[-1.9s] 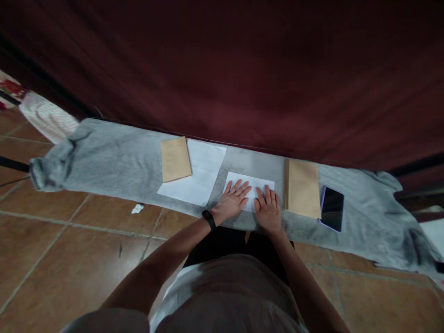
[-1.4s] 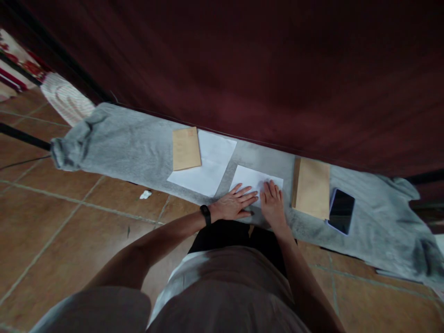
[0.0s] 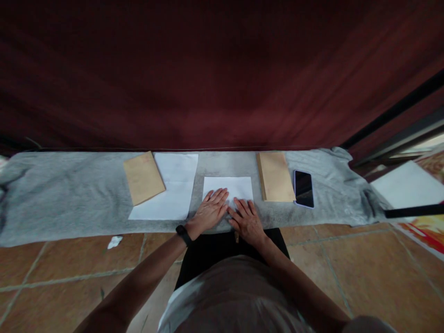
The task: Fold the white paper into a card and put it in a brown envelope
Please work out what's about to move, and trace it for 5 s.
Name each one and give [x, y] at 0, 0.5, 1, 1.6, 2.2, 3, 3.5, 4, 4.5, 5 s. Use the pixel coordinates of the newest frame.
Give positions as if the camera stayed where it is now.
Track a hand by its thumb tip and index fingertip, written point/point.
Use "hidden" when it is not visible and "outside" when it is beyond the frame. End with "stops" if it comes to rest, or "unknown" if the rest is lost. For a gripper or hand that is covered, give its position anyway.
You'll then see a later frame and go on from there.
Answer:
left hand: [226, 206]/[230, 195] [233, 193]/[230, 179] [226, 213]/[225, 196] [217, 217]/[212, 199] [224, 211]/[226, 198] [231, 193]/[228, 182] [229, 204]/[231, 194] [230, 216]/[230, 205] [229, 195]/[229, 185] [221, 191]/[218, 179]
right hand: [231, 222]/[227, 209] [231, 221]/[227, 208] [232, 219]/[230, 206] [241, 214]/[246, 200] [229, 213]/[228, 201] [230, 213]/[228, 202] [227, 194]/[224, 187] [226, 191]/[226, 182] [230, 197]/[228, 187] [234, 193]/[240, 181]

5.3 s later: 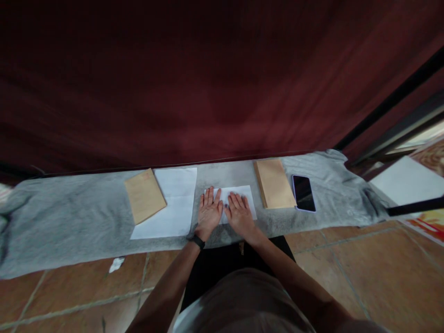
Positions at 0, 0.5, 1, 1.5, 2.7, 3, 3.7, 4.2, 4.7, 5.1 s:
left hand: [220, 203]/[219, 191] [230, 202]/[229, 191] [235, 204]/[232, 191] [237, 205]/[233, 192] [221, 225]/[217, 210] [230, 237]/[229, 224] [234, 239]/[233, 224] [229, 206]/[227, 194] [218, 210]/[208, 197] [218, 211]/[208, 198]
right hand: [227, 209]/[228, 197] [228, 225]/[227, 212] [231, 229]/[228, 216] [237, 236]/[231, 226] [242, 233]/[239, 219] [227, 222]/[223, 211] [227, 203]/[227, 193] [231, 205]/[227, 194] [243, 204]/[248, 192] [246, 205]/[252, 197]

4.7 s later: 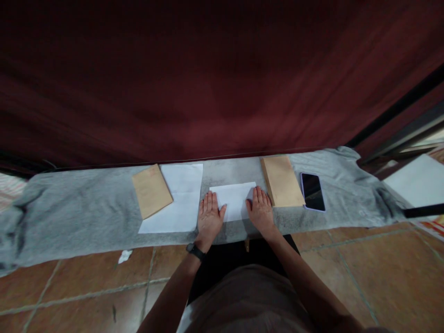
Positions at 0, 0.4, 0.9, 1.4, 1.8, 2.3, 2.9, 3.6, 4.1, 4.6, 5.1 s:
folded white paper: [234, 202] [233, 201] [233, 201] [241, 183] [234, 198] [235, 204] stops
left hand: [224, 207]/[214, 193] [224, 207]/[214, 195] [223, 208]/[215, 195] [219, 208]/[212, 195] [208, 207]/[208, 196] [246, 209]/[249, 200] [230, 234]/[235, 223] [223, 237]/[231, 230] [223, 227]/[225, 225] [220, 231]/[228, 227] [219, 231]/[231, 224]
right hand: [249, 201]/[254, 189] [253, 202]/[259, 194] [252, 203]/[254, 204] [255, 194]/[254, 189] [249, 218]/[238, 213] [251, 234]/[236, 224] [250, 232]/[239, 227] [257, 230]/[253, 227] [255, 221]/[253, 218] [259, 228]/[249, 223] [246, 224]/[238, 212]

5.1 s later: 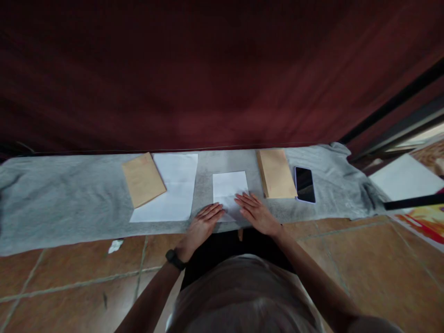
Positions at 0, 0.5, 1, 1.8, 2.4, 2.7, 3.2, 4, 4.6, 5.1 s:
folded white paper: [231, 195] [232, 196] [232, 196] [231, 195] [232, 196] [232, 192] [231, 190] [230, 188] [229, 185] [230, 184]
left hand: [214, 220]/[225, 214] [213, 221]/[225, 214] [215, 221]/[224, 214] [243, 211]/[247, 198] [221, 224]/[224, 210] [218, 212]/[219, 209] [218, 203]/[216, 206] [217, 194]/[214, 195] [216, 186]/[213, 188] [216, 181]/[212, 184]
right hand: [240, 214]/[233, 203] [229, 194]/[224, 185] [251, 203]/[239, 196] [249, 224]/[240, 215] [250, 218]/[242, 213] [249, 210]/[245, 207] [248, 200]/[247, 193] [246, 191]/[246, 185] [244, 182]/[245, 177] [244, 177]/[244, 174]

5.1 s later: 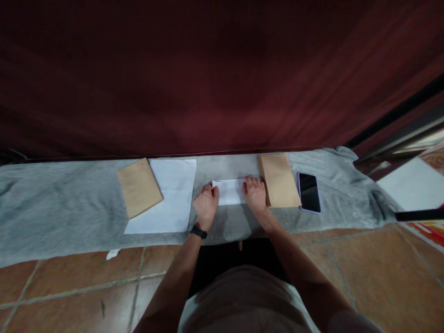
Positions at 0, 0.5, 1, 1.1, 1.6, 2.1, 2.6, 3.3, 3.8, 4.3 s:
left hand: [215, 189]/[212, 191] [217, 188]/[212, 189] [216, 188]/[213, 190] [216, 188]/[213, 190] [237, 202]/[231, 188] [229, 205]/[222, 191] [225, 206]/[219, 192] [249, 204]/[252, 194] [247, 189]/[247, 178] [236, 214]/[230, 197]
right hand: [245, 184]/[245, 180] [234, 197]/[232, 186] [228, 207]/[227, 193] [229, 207]/[227, 193] [231, 208]/[227, 194] [236, 203]/[236, 189] [238, 212]/[239, 197] [239, 219]/[239, 206] stops

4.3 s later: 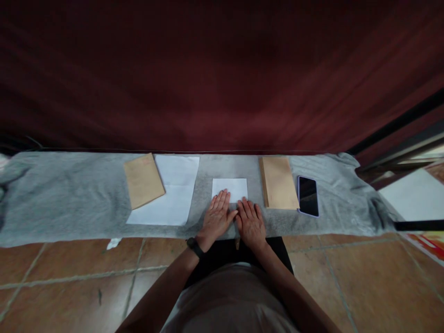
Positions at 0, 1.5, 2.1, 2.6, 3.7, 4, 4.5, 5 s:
folded white paper: [230, 191] [230, 190] [230, 190] [230, 190] [231, 193] [229, 192] [226, 197] [226, 199]
left hand: [235, 212]/[230, 195] [235, 213]/[236, 197] [236, 214]/[229, 195] [230, 202]/[228, 187] [219, 195]/[216, 182] [246, 208]/[232, 185] [220, 195]/[220, 190] [222, 206]/[220, 191]
right hand: [238, 216]/[238, 202] [238, 210]/[239, 195] [238, 210]/[240, 195] [239, 210]/[242, 195] [246, 184]/[241, 180] [240, 185]/[237, 181] [238, 198]/[232, 189] [228, 222]/[225, 208]

